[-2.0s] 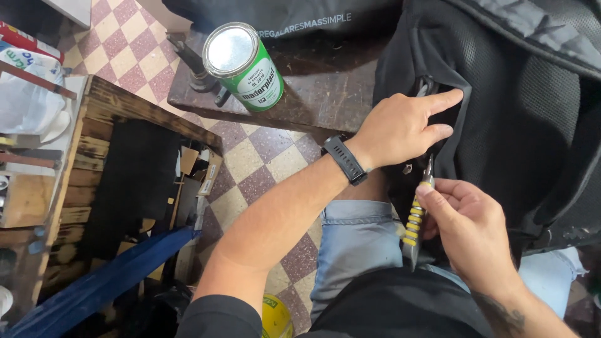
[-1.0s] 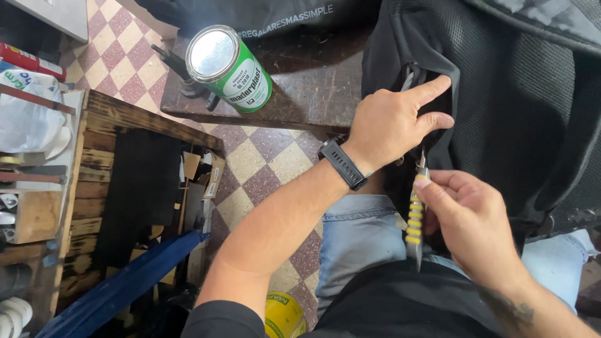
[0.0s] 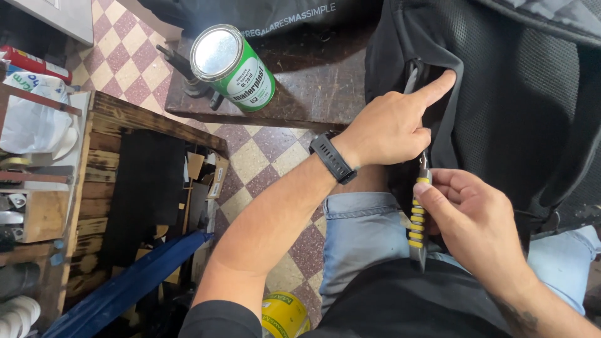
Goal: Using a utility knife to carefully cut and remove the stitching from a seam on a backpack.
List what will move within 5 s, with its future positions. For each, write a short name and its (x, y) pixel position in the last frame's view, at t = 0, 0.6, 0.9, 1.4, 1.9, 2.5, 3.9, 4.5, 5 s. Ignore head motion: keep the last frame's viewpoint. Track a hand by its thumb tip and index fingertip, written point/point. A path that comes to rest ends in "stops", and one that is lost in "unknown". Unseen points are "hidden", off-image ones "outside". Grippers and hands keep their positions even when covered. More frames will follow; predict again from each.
yellow and gray utility knife: (420, 212) (426, 216) (423, 228) (428, 222) (450, 262) (439, 248) (428, 234) stops
black backpack: (500, 108) (498, 110) (497, 111) (498, 113) (493, 119) (498, 121) (495, 121) stops
left hand: (414, 132)/(455, 74) (445, 132)/(453, 75) (457, 131)/(448, 76) (465, 132)/(445, 84) (458, 135)/(440, 134) (451, 151)/(454, 141) (464, 151)/(473, 123) (466, 153)/(473, 116) (467, 151)/(471, 115)
right hand: (420, 186)/(418, 181) (426, 186)/(422, 189) (422, 209)/(430, 192) (430, 194)/(429, 194) (448, 241)/(446, 224) (440, 223)/(437, 214) (429, 205)/(429, 203) (432, 205)/(428, 211) (434, 202)/(430, 205)

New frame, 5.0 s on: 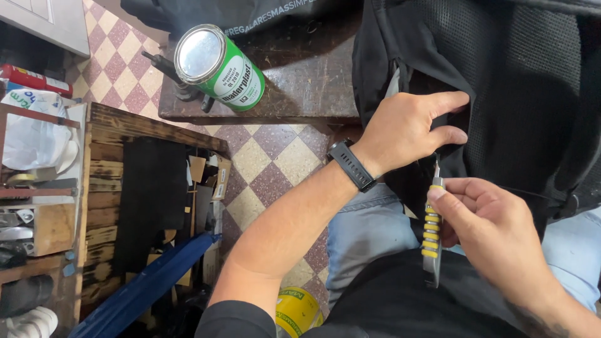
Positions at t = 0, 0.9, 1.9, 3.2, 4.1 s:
yellow and gray utility knife: (433, 225) (508, 218) (450, 80) (397, 109) (421, 103)
black backpack: (490, 103) (481, 102) (441, 62) (420, 67) (422, 72)
left hand: (465, 136)/(466, 98) (438, 130)/(438, 115) (379, 81)/(376, 73) (367, 84)/(374, 79) (370, 89)/(374, 82)
right hand: (432, 191)/(428, 194) (523, 194)/(491, 177) (429, 96)/(441, 65) (393, 114)/(395, 87) (397, 113)/(406, 91)

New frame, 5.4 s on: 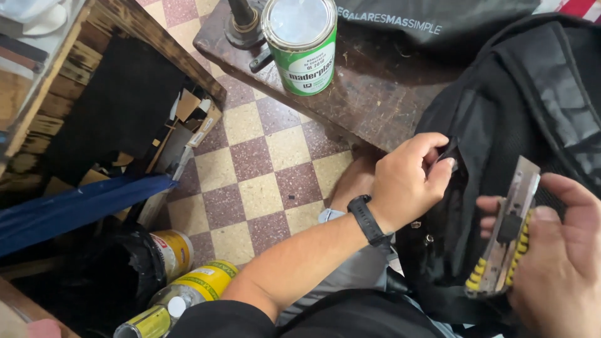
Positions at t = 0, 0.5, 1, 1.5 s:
yellow and gray utility knife: (507, 230) (576, 240) (492, 184) (551, 239)
black backpack: (512, 171) (499, 171) (498, 167) (489, 170)
left hand: (445, 162)/(445, 144) (447, 165)/(451, 153) (450, 198)/(456, 168) (448, 210)/(460, 189)
right hand: (542, 209)/(540, 184) (596, 209)/(560, 187) (545, 182)/(551, 173) (508, 240)/(513, 184)

